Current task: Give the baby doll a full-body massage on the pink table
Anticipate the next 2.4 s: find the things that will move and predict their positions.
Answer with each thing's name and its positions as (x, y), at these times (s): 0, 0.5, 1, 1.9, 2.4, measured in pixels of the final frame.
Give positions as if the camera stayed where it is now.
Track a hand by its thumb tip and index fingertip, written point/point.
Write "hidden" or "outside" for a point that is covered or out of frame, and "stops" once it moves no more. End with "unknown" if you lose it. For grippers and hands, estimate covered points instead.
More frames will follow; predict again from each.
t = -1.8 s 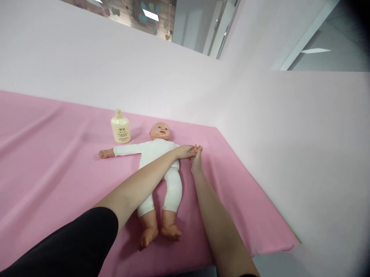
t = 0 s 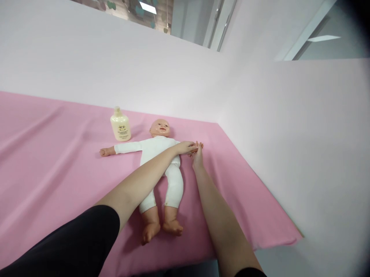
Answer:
left hand: (198, 147)/(195, 151) (196, 144)/(195, 151) (193, 155)/(196, 151) (198, 146)/(195, 152) (196, 153)/(196, 150)

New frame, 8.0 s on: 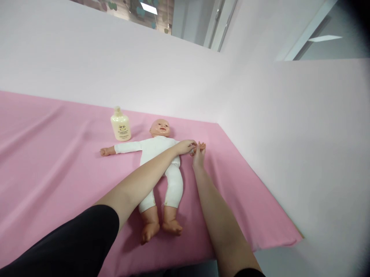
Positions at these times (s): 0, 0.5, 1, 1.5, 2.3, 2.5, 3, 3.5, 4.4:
left hand: (195, 146)/(197, 147) (198, 149)/(201, 149) (172, 202)/(182, 202) (126, 151)/(133, 149) (121, 143)/(122, 145) (125, 145)/(125, 146) (129, 148)/(128, 144) (126, 148)/(128, 142) (116, 145)/(126, 144)

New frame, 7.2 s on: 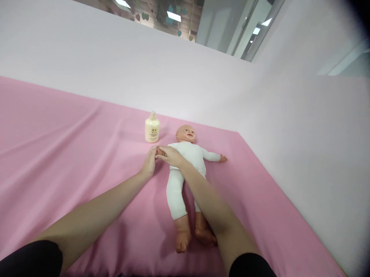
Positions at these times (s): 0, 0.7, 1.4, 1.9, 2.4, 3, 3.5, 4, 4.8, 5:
baby doll in white outfit: (187, 164) (187, 164) (188, 165) (189, 166) (190, 169) (195, 171) (194, 168) stops
left hand: (155, 147)/(162, 150) (156, 147)/(159, 147) (162, 150)/(159, 147) (152, 147)/(158, 144) (159, 154)/(165, 155) (182, 191)/(193, 201) (182, 200)/(187, 203) (179, 191)/(191, 201) (183, 191)/(192, 204) (182, 191)/(191, 204)
right hand: (155, 155)/(158, 156) (157, 155)/(155, 153) (161, 154)/(158, 142) (175, 163)/(172, 158) (190, 201)/(175, 181) (191, 195)/(181, 178) (182, 268)/(164, 216) (179, 262)/(175, 235) (176, 262)/(173, 240) (174, 257)/(174, 238)

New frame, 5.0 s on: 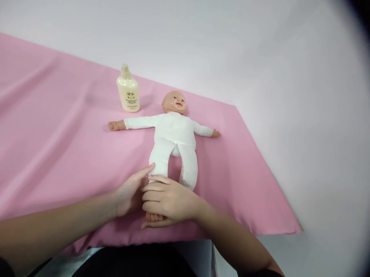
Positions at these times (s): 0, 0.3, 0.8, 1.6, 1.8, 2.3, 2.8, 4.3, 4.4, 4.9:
left hand: (159, 166)/(170, 179) (160, 165)/(170, 180) (160, 166)/(173, 178) (163, 181)/(174, 182) (163, 181)/(173, 183) (162, 179)/(170, 181) (162, 177)/(171, 180) stops
right hand: (144, 230)/(147, 211) (146, 241)/(144, 210) (146, 241)/(149, 212) (149, 245)/(150, 211) (148, 243)/(149, 211) (146, 235)/(149, 210) (146, 230)/(151, 212) (146, 241)/(149, 213) (146, 243)/(150, 213) (149, 235)/(150, 204)

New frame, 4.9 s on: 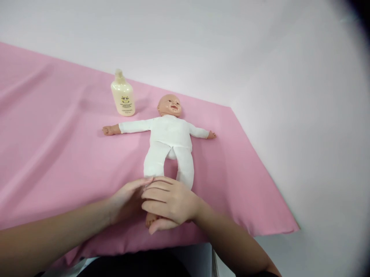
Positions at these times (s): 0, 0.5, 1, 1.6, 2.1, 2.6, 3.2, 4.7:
left hand: (158, 179)/(169, 181) (157, 172)/(166, 168) (152, 171)/(157, 169) (152, 169)/(156, 165) (151, 169)/(155, 164) (151, 168)/(149, 156) (153, 199)/(164, 200) (163, 243)/(192, 215)
right hand: (146, 242)/(147, 210) (156, 194)/(168, 193) (159, 192)/(174, 191) (157, 195)/(173, 188) (160, 190)/(176, 186) (161, 184)/(175, 184) (162, 184)/(174, 183) (167, 174)/(177, 181)

